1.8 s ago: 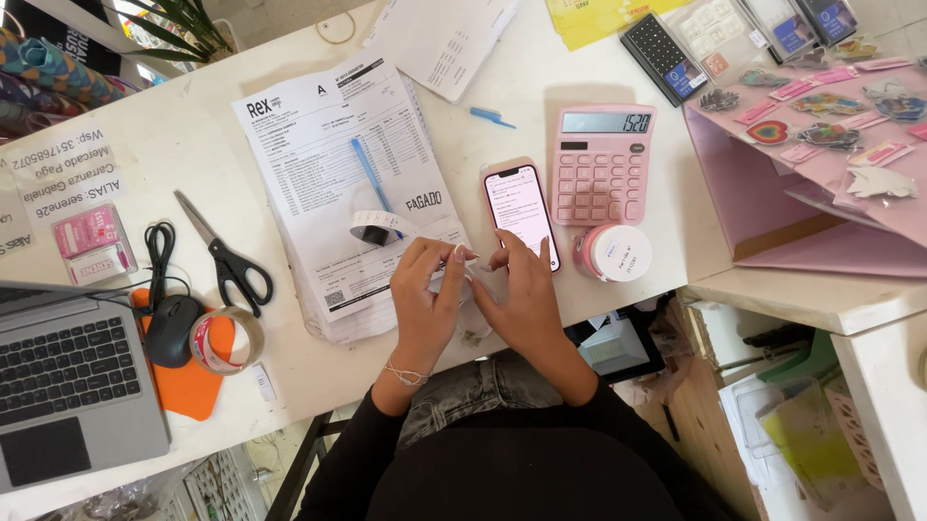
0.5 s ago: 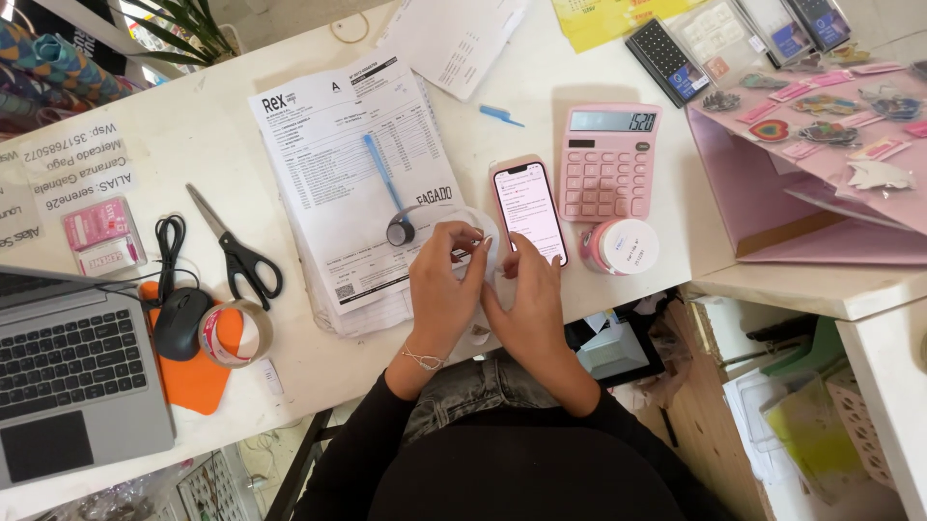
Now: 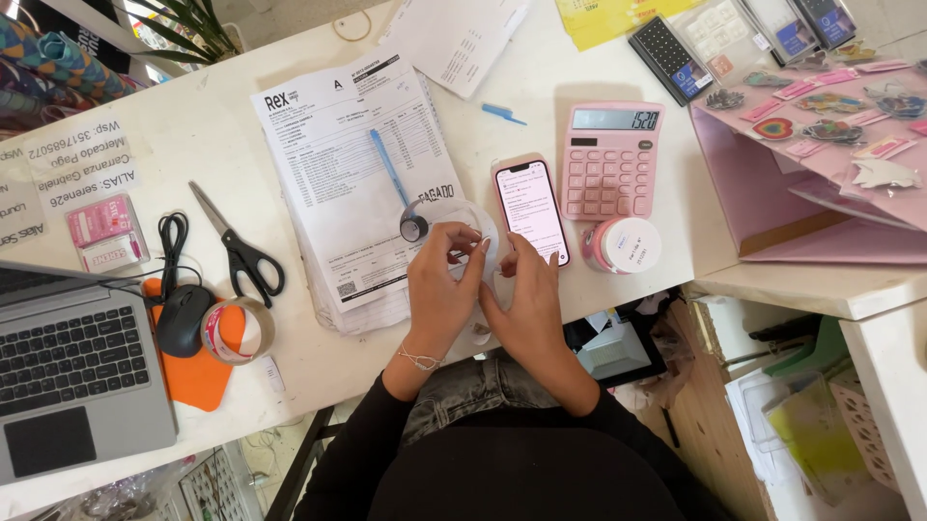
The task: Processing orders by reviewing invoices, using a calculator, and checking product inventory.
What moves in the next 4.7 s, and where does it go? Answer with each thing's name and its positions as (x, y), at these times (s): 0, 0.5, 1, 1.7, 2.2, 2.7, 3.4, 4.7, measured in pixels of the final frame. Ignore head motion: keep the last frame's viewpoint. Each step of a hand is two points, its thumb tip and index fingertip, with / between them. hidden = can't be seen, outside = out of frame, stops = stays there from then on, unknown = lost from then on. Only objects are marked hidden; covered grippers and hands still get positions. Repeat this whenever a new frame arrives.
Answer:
roll of white price labels: (449, 216) (447, 216) (448, 216) (457, 232) (476, 271) (461, 248) (473, 267) (466, 263)
small white price sticker: hidden hidden hidden (501, 249) (508, 233) (490, 265) (506, 264) (550, 248)
left hand: (485, 241)/(473, 238) (482, 242)/(471, 237) (479, 243)/(469, 239) (478, 257)/(456, 251) (473, 265)/(446, 266) (459, 255)/(433, 256) (461, 260)/(442, 248) (472, 257)/(455, 254)
right hand: (481, 283)/(509, 236) (480, 282)/(508, 236) (480, 283)/(509, 237) (483, 276)/(559, 206) (490, 274)/(553, 211) (467, 292)/(526, 237) (486, 280)/(557, 232) (540, 292)/(592, 241)

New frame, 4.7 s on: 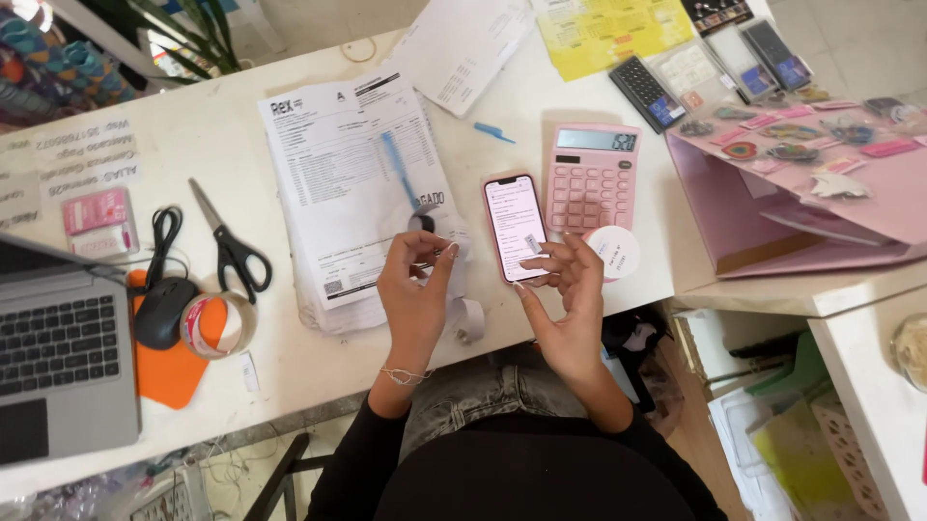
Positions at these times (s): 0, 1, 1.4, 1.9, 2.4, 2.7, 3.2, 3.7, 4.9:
roll of white price labels: (449, 253) (477, 231) (480, 223) (445, 230) stops
pink jar with white lid: (610, 253) (607, 254) (618, 256) (553, 266) (541, 286) (517, 291) (503, 282) (484, 279) (494, 294)
small white price sticker: (532, 243) (633, 219) (683, 219) (603, 216) (582, 224) (567, 217) (555, 229) (562, 226) (541, 228)
left hand: (456, 247)/(439, 244) (574, 286)/(584, 263) (483, 283)/(492, 257) (480, 284)/(504, 249) (557, 331)/(518, 240) (514, 290)/(489, 228) (477, 273)/(494, 253) (480, 263)/(476, 229) (466, 258)/(492, 262)
right hand: (521, 288)/(571, 236) (584, 274)/(680, 220) (609, 254)/(754, 231) (552, 272)/(664, 214) (531, 290)/(648, 229) (523, 290)/(624, 222) (491, 323)/(602, 253) (500, 322)/(606, 245) (479, 343)/(581, 248)

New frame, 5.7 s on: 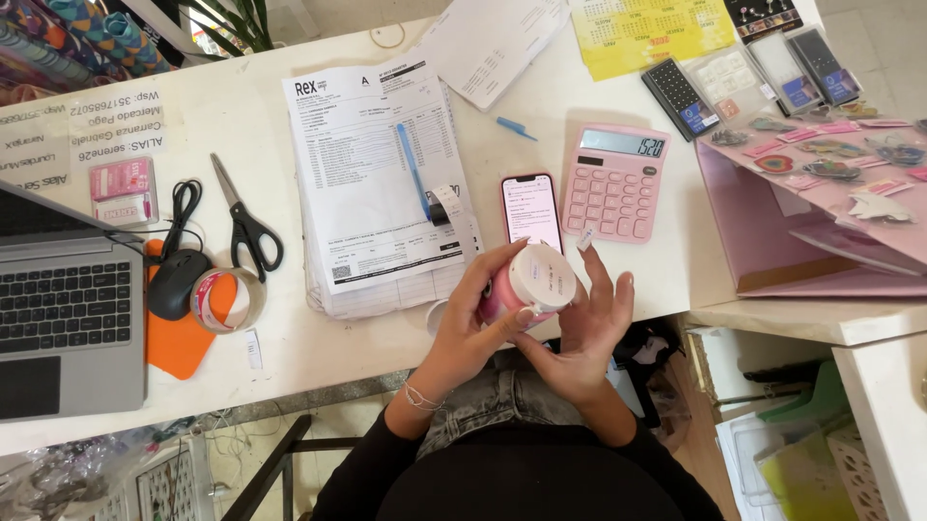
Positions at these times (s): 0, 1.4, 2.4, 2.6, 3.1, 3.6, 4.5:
pink jar with white lid: (527, 287) (504, 283) (498, 281) (514, 285) (528, 305) (536, 314) (529, 319)
small white price sticker: (585, 239) (579, 258) (575, 257) (581, 252) (583, 258) (565, 271) (561, 260)
left hand: (537, 313)/(521, 239) (528, 296)/(485, 249) (502, 284)/(495, 255) (490, 262)/(534, 271) (508, 283)/(530, 266) (555, 331)/(527, 258) (547, 327)/(525, 262)
right hand: (509, 336)/(636, 283) (499, 339)/(605, 300) (492, 325)/(595, 297) (499, 330)/(622, 285) (492, 337)/(642, 295) (496, 333)/(618, 314) (488, 337)/(620, 293)

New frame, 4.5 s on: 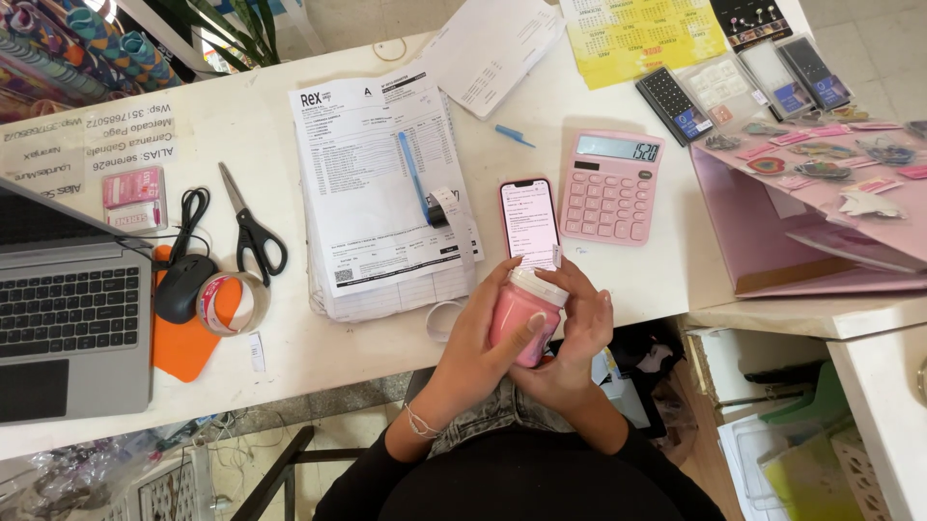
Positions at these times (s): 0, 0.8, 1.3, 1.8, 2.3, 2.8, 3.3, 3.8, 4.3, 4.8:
pink jar with white lid: (526, 314) (556, 291) (575, 283) (623, 266) (611, 263) stops
small white price sticker: (556, 256) (591, 225) (622, 221) (675, 223) (670, 226) hidden hidden hidden hidden hidden
left hand: (543, 321)/(522, 260) (562, 317)/(542, 245) (576, 308)/(565, 244) (587, 300)/(616, 255) (588, 317)/(602, 264) (539, 303)/(534, 249) (526, 315)/(518, 267) (526, 317)/(531, 272) (590, 380)/(634, 336) outside
right hand: (486, 334)/(613, 287) (508, 327)/(628, 273) (528, 302)/(664, 270) (594, 261)/(698, 247) (595, 260)/(668, 253) (556, 300)/(611, 306) (540, 292)/(563, 283) (531, 297)/(572, 293) (601, 385)/(659, 375) outside

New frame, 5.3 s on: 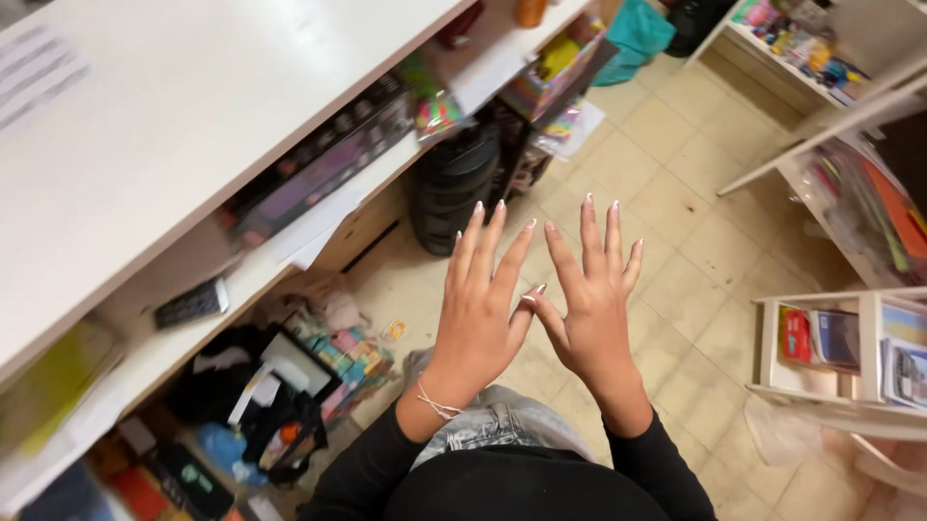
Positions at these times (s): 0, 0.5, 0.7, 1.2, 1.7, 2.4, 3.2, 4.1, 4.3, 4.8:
orange jar with white lid: hidden outside outside outside outside (570, 94) (590, 221) (565, 245) (543, 301) (447, 496)
small white price sticker: hidden hidden hidden hidden outside (588, 14) (617, 200) hidden hidden hidden
left hand: (539, 291)/(532, 227) (609, 16)/outside outside outside outside (639, 43)/(521, 66) (629, 224)/(582, 192) (597, 249)/(540, 227) (578, 305)/(517, 290) (481, 501)/outside
right hand: (517, 294)/(546, 223) (592, 25)/outside outside outside outside (626, 101)/outside (630, 183)/(614, 148) (574, 233)/(531, 170) (560, 304)/(497, 254) outside/(348, 520)

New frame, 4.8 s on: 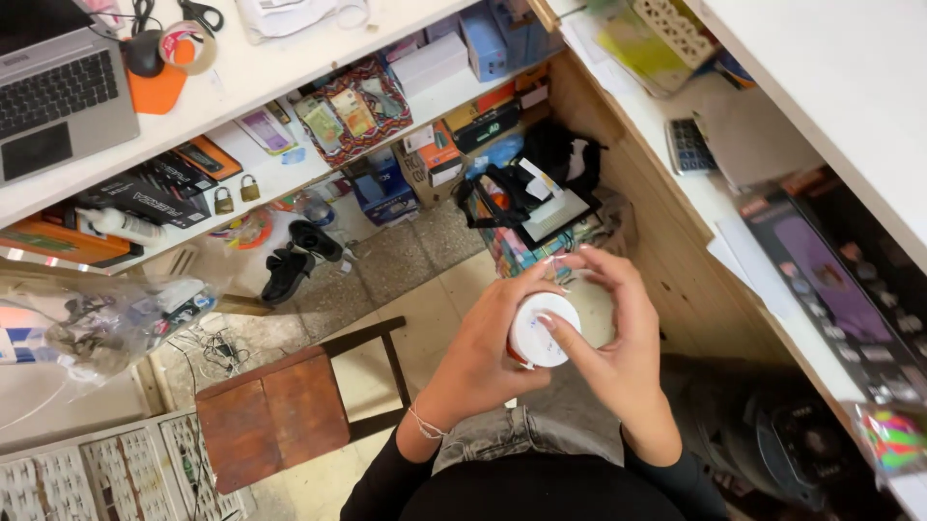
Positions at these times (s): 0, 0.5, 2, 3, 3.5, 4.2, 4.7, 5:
orange jar with white lid: (542, 330) (488, 74) outside stops
small white price sticker: hidden (473, 60) outside stops
left hand: (539, 361)/(543, 263) (517, 85)/(460, 4) outside outside outside outside outside outside
right hand: (542, 318)/(584, 246) (475, 104)/(487, 23) outside outside outside outside outside outside

